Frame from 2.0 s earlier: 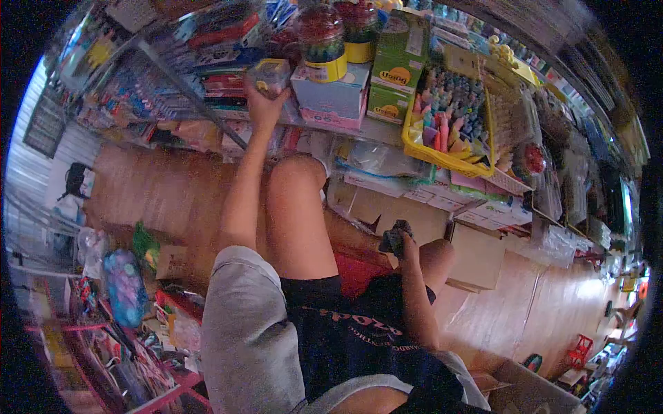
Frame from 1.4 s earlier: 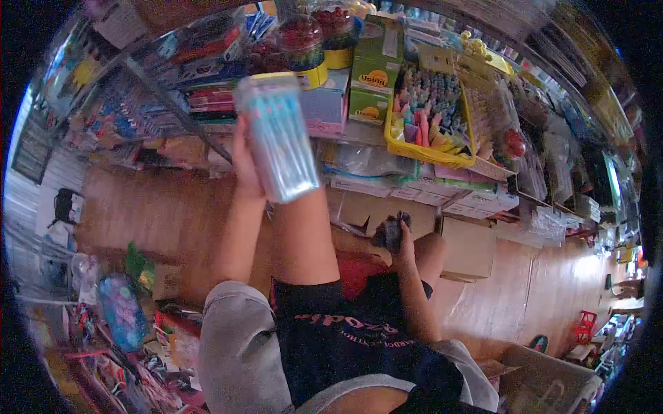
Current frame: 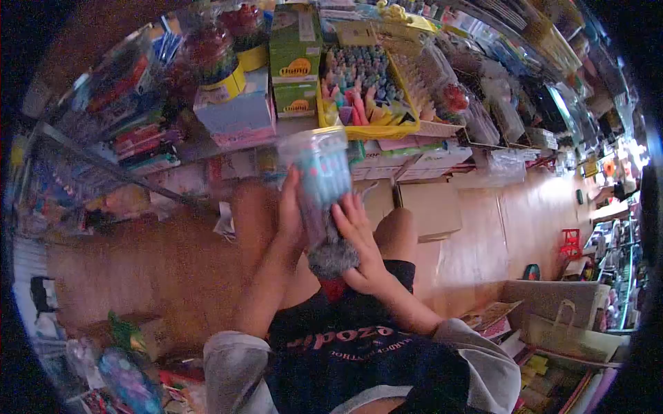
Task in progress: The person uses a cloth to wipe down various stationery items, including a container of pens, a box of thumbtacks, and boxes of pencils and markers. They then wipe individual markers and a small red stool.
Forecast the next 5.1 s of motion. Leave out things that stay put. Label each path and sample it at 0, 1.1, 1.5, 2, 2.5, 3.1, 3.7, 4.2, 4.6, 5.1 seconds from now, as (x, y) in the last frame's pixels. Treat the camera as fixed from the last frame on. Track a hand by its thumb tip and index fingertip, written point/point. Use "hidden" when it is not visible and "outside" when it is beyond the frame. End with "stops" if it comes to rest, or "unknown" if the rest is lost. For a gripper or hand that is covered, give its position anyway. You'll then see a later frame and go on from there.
clear plastic pen container with yellow handle: (319, 181) (348, 208) (354, 200) (338, 190) (321, 178) (353, 193) (324, 182) (337, 187) (330, 187) (337, 156)
gray cloth: (333, 255) (395, 178) (408, 175) (366, 191) (385, 209) (383, 175) (357, 210) (366, 185) (363, 223) (358, 211)
left hand: (289, 168)/(316, 160) (344, 183)/(344, 164) (327, 168)/(349, 169) (325, 172)/(335, 163) (293, 163)/(314, 160) (326, 167)/(352, 169) (286, 166)/(314, 161) (302, 166)/(332, 165) (289, 171)/(312, 165) (344, 176)/(325, 154)
right hand: (339, 258)/(338, 206) (388, 167)/(411, 138) (403, 166)/(419, 146) (359, 190)/(378, 146) (389, 203)/(391, 173) (388, 156)/(406, 125) (348, 205)/(346, 197) (350, 206)/(349, 179) (352, 226)/(344, 207) (349, 213)/(360, 182)

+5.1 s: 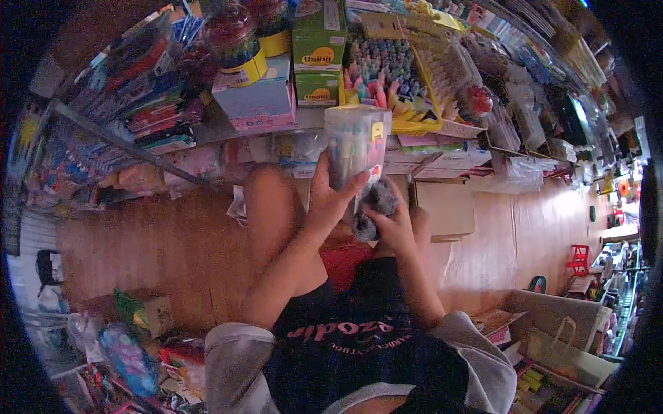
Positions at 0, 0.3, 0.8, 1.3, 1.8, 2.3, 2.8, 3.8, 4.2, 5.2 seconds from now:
clear plastic pen container with yellow handle: (356, 150) (339, 162) (355, 177) (350, 172) (371, 185) (381, 184) (387, 190) (397, 216) (396, 190) (308, 164)
gray cloth: (374, 207) (396, 186) (380, 146) (399, 174) (408, 174) (441, 157) (417, 157) (426, 197) (451, 181) (369, 215)
left hand: (363, 171)/(344, 146) (328, 159)/(333, 152) (343, 167)/(352, 165) (338, 163)/(342, 157) (382, 212)/(366, 171) (387, 217)/(372, 171) (386, 221)/(374, 176) (388, 238)/(387, 194) (385, 230)/(375, 180) (273, 155)/(297, 138)
right hand: (364, 208)/(378, 177) (389, 179)/(394, 159) (370, 135)/(382, 111) (393, 164)/(399, 145) (393, 175)/(389, 147) (457, 148)/(433, 129) (429, 141)/(439, 119) (428, 189)/(415, 183) (459, 155)/(449, 150) (365, 212)/(365, 185)

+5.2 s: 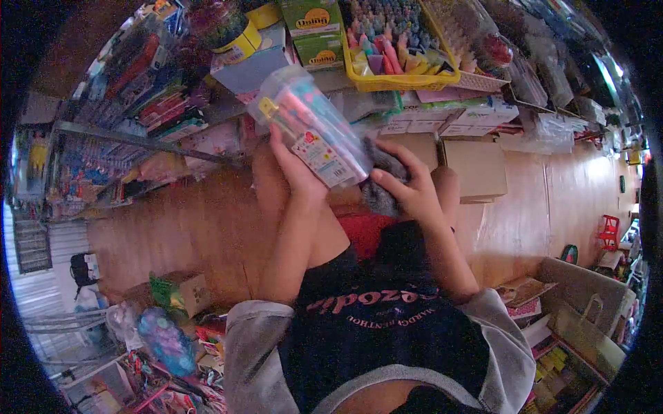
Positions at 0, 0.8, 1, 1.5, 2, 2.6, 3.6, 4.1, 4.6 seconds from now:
clear plastic pen container with yellow handle: (311, 129) (342, 119) (321, 101) (303, 56) (316, 39) (313, 42) (317, 41) stops
gray cloth: (381, 178) (374, 177) (373, 169) (396, 178) (383, 178) stops
left hand: (270, 125)/(298, 104) (335, 124)/(319, 106) (356, 117)/(318, 96) (347, 64)/(297, 62) (356, 56)/(303, 49) (353, 55)/(297, 59) (359, 73)/(321, 59) stops
right hand: (376, 175)/(375, 146) (369, 166)/(385, 135) (368, 163)/(386, 133) (411, 167)/(403, 154) (392, 169)/(390, 155) (390, 168)/(386, 156) stops

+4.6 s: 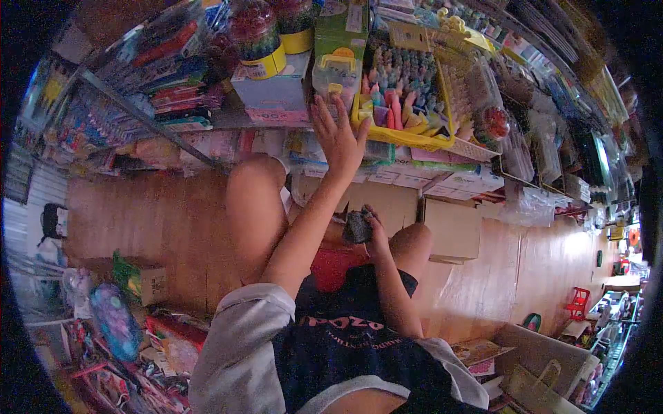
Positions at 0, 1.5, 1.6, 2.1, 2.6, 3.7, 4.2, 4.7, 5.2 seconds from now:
clear plastic pen container with yellow handle: (336, 80) (321, 88) stops
gray cloth: (356, 227) (349, 227) (349, 227) (355, 226) (356, 224) (351, 229) (377, 204) (331, 198) (324, 207)
long blue pencil box: (169, 71) (169, 71) (169, 71) (169, 71) (168, 69) (174, 117) (321, 180) (323, 173) (315, 167)
left hand: (367, 120)/(336, 96) (231, 107)/(221, 98) (200, 93)/(193, 81) (190, 66)/(199, 53) (179, 72)/(187, 61) (120, 168)/(116, 138) (298, 127)/(329, 131) (306, 129)/(330, 129) (285, 130)/(313, 122)
right hand: (367, 216)/(365, 205) (356, 213)/(358, 205) (357, 213)/(358, 205) (364, 214)/(363, 206) (365, 211)/(365, 205) (360, 216)/(357, 210) (396, 192)/(403, 166) (327, 202)/(328, 184) (327, 217)/(326, 201)

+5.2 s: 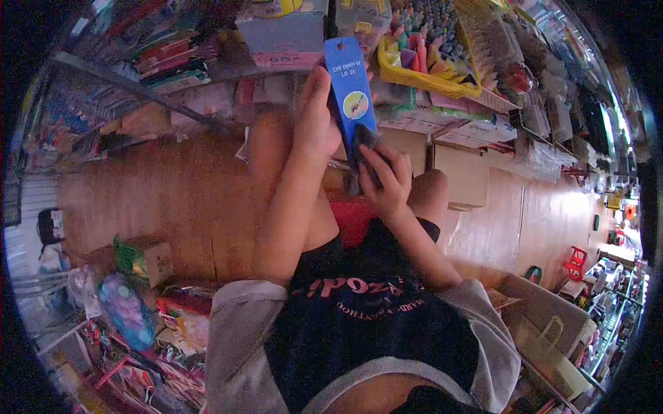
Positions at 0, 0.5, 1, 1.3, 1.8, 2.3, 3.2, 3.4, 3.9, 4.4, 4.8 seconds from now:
gray cloth: (363, 155) (375, 105) (410, 166) (401, 155) (393, 168) (393, 193) (367, 186) (379, 194) (385, 182) stops
long blue pencil box: (353, 110) (373, 137) (376, 133) (378, 145) (357, 131) (328, 114) (221, 78) (191, 86) (144, 62) (183, 78) (178, 68)
left hand: (318, 68)/(346, 60) (342, 77)/(372, 76) (337, 70)/(377, 73) (378, 82)/(390, 90) (340, 67)/(360, 72) (277, 69)/(303, 69) (223, 74)/(219, 74) (189, 79)/(183, 81) (151, 70)/(134, 67) (165, 76)/(163, 61) (163, 77)/(158, 67)
right hand: (365, 166)/(367, 148) (383, 111)/(386, 88) (413, 143)/(407, 131) (405, 121)/(397, 104) (389, 141)/(378, 132) (405, 157)/(374, 147) (368, 162)/(360, 153) (381, 176)/(374, 173) (390, 163)/(383, 165) stops

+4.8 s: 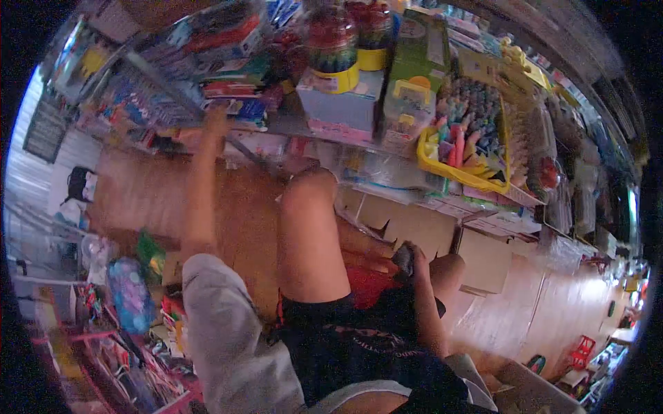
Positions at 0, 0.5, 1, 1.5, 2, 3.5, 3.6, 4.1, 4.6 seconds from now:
gray cloth: (404, 259) (406, 262) (403, 262) (405, 261) (462, 254) (385, 309) (404, 311) (383, 277) (377, 228)
long teal and white pencil box: (234, 70) (234, 70) (239, 67) (153, 134) (291, 239) (362, 237) (363, 242) (371, 251) (361, 250)
left hand: (226, 112)/(224, 100) (246, 59)/(260, 46) (249, 54)/(258, 40) (190, 129)/(179, 97) (273, 176)/(314, 151) (338, 191)/(372, 177) (338, 189)/(374, 177) (370, 195)/(379, 186) (336, 186)/(366, 181)
right hand: (413, 243)/(406, 242) (416, 247)/(410, 243) (411, 246)/(404, 246) (412, 243)/(402, 244) (484, 245)/(483, 224) (385, 307)/(382, 295) (402, 303)/(404, 290) (382, 267)/(384, 254) (380, 221)/(388, 209)

